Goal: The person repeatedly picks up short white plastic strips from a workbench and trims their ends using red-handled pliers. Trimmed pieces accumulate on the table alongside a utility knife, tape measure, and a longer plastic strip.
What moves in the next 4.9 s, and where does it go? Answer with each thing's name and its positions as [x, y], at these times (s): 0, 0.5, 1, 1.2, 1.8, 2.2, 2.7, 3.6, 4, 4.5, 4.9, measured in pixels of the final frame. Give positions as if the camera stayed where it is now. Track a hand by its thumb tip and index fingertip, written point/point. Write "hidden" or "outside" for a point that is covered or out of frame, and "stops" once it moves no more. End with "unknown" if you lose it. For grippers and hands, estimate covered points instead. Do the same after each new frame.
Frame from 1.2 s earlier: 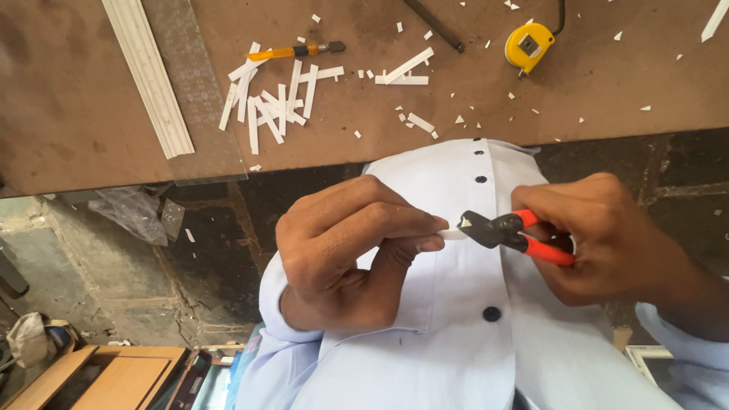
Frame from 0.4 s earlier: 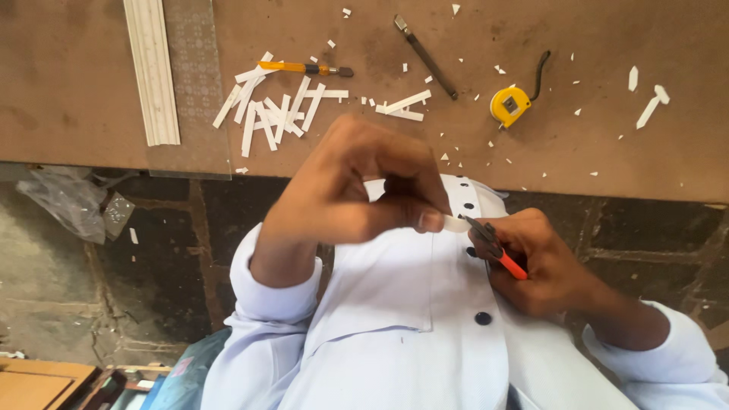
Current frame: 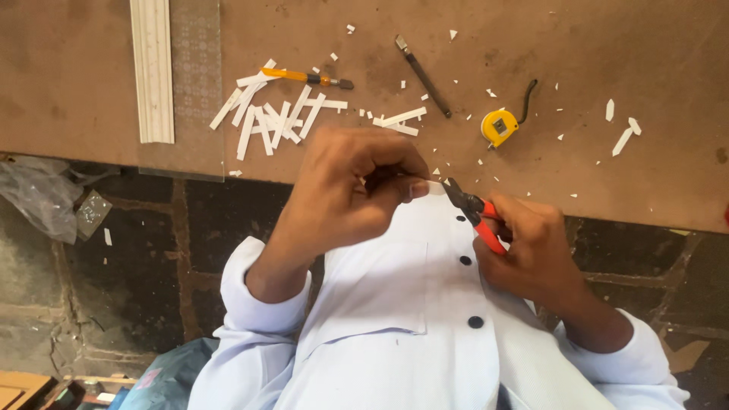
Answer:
red-handled pliers: [478, 216] [485, 230] [508, 214] [525, 205] [491, 185] [488, 189] [483, 197] [487, 194] [514, 176] [536, 152] outside
short white plastic strip: [433, 187] [443, 210] [466, 218] [474, 215] [462, 148] [463, 153] [457, 164] [474, 167] [522, 149] [555, 129] [448, 95]
left hand: [417, 186]/[417, 179] [420, 205]/[425, 199] [459, 212]/[456, 209] [469, 209]/[462, 208] [454, 153]/[453, 138] [450, 155]/[458, 147] [435, 165]/[447, 160] [460, 171]/[455, 159] [508, 155]/[495, 153] [541, 135]/[527, 146] [431, 104]/[432, 109]
right hand: [486, 234]/[492, 229] [482, 238]/[488, 232] [506, 206]/[518, 205] [531, 199]/[548, 196] [484, 237]/[469, 200] [482, 230]/[463, 185] [484, 218]/[467, 193] [484, 222]/[480, 219] [489, 203]/[487, 200] [499, 148]/[505, 158] outside

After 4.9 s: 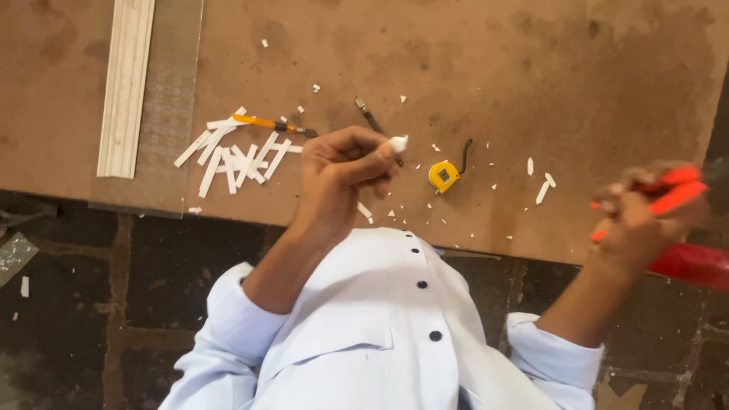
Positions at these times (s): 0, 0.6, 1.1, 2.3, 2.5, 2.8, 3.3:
red-handled pliers: [657, 196] [477, 215] [449, 219] [460, 223] [457, 221] [455, 226] [464, 229]
short white plastic strip: [396, 145] [411, 201] [403, 206] [424, 227] [423, 230] stops
left hand: [383, 151]/[384, 155] [404, 205]/[409, 206] [393, 207]/[402, 211] [418, 227]/[417, 236] [417, 228]/[418, 239] stops
right hand: [619, 195]/[663, 173] [466, 242]/[441, 209] [441, 216]/[424, 183] [436, 203]/[455, 191] [415, 215]/[449, 189] [434, 207]/[445, 189] [459, 206]/[471, 203]

